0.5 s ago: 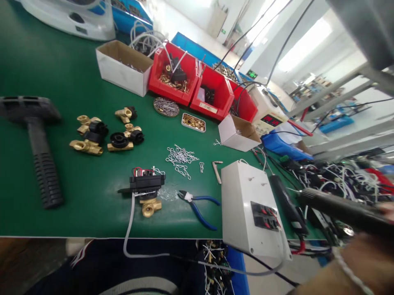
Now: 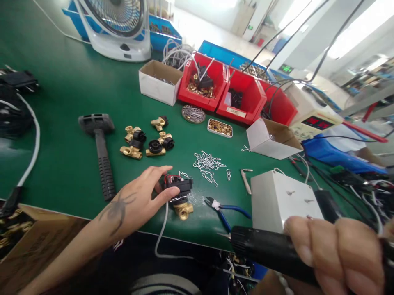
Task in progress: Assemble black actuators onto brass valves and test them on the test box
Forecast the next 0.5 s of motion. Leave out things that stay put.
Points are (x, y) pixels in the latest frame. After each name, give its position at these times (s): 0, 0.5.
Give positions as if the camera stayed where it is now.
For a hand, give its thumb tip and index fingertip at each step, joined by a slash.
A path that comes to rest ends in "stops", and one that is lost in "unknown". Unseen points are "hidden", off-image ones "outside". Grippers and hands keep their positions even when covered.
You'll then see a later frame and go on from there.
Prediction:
left hand: (177, 184)/(171, 170) (184, 187)/(176, 181)

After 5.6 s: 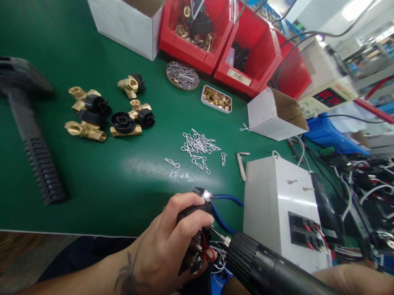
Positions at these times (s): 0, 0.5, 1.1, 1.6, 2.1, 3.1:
black actuator with brass valve: (197, 238) (197, 237) (182, 234) (184, 232) (188, 230) (195, 245)
left hand: (201, 242)/(209, 218) (199, 240)/(210, 218) (197, 243)/(198, 215) (200, 239)/(197, 213) (202, 240)/(200, 210) (203, 246)/(202, 231)

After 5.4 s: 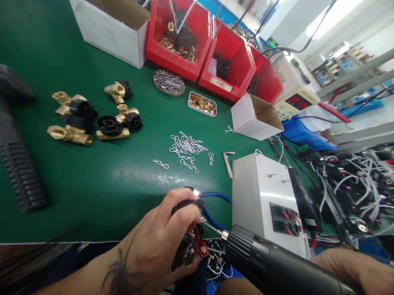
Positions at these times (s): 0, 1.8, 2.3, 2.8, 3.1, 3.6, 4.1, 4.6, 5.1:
black actuator with brass valve: (190, 240) (189, 240) (188, 240) (164, 187) (166, 183) hidden hidden hidden hidden
black electric screwdriver: hidden hidden hidden (375, 246) (328, 221) outside stops
left hand: (188, 235)/(199, 219) (189, 238)/(199, 218) (190, 236)/(199, 215) (170, 195)/(152, 158) (165, 186)/(152, 163) unknown

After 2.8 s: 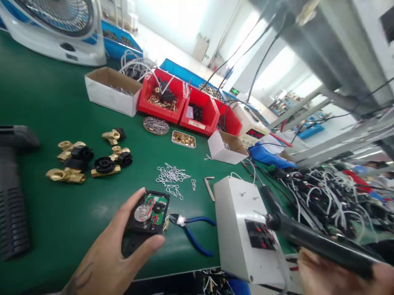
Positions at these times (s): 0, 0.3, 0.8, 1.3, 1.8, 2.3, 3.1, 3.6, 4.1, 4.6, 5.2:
black electric screwdriver: (320, 244) (289, 227) (340, 293) stops
left hand: (155, 221)/(139, 188) (150, 212)/(139, 194) unknown
right hand: (361, 258)/(350, 244) (295, 243)/(289, 229) (250, 188)/(250, 182) (248, 185)/(240, 193) (244, 189)/(239, 188) (243, 191)/(240, 189) (243, 191)/(240, 189) (242, 192)/(240, 189) (242, 192)/(239, 188) (241, 192)/(239, 188) (236, 193)/(236, 188)

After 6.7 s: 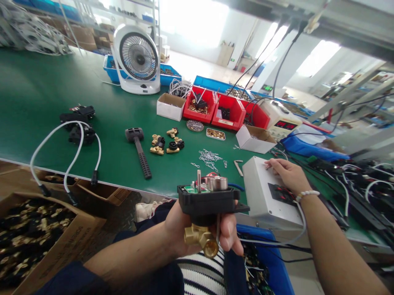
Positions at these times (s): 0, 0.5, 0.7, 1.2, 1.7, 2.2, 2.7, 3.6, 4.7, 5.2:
black actuator with brass valve: (207, 205) (207, 204) (207, 205) (206, 202) (226, 194) (231, 199) (234, 199) hidden hidden hidden
white test cable with black connector: (289, 242) (289, 242) (289, 242) (289, 242) (289, 242) (289, 242) (271, 241) (256, 240) (242, 234) (242, 234)
left hand: (215, 190)/(228, 223) (221, 191)/(228, 227) (216, 190)/(227, 224) (212, 194)/(241, 199) (202, 178)/(237, 185) (219, 178)/(244, 190) (233, 184)/(229, 182) unknown
right hand: (267, 157)/(265, 166) (267, 157)/(265, 165) (267, 157)/(266, 166) (267, 158)/(264, 166) (267, 159)/(264, 165) (266, 159)/(264, 165) (254, 228)/(246, 223) (209, 233)/(206, 227) (340, 282)/(335, 282) (282, 286)/(284, 288)

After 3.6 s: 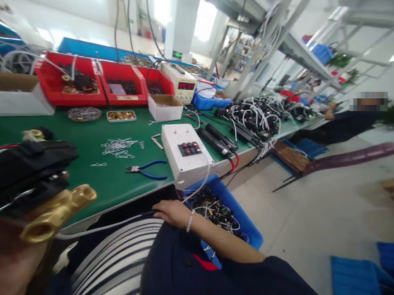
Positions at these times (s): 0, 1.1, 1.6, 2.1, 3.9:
right hand: (153, 216)/(150, 213) (242, 180)/(241, 182) (225, 203)/(226, 203) (202, 194)/(202, 190) (133, 207)/(129, 197)

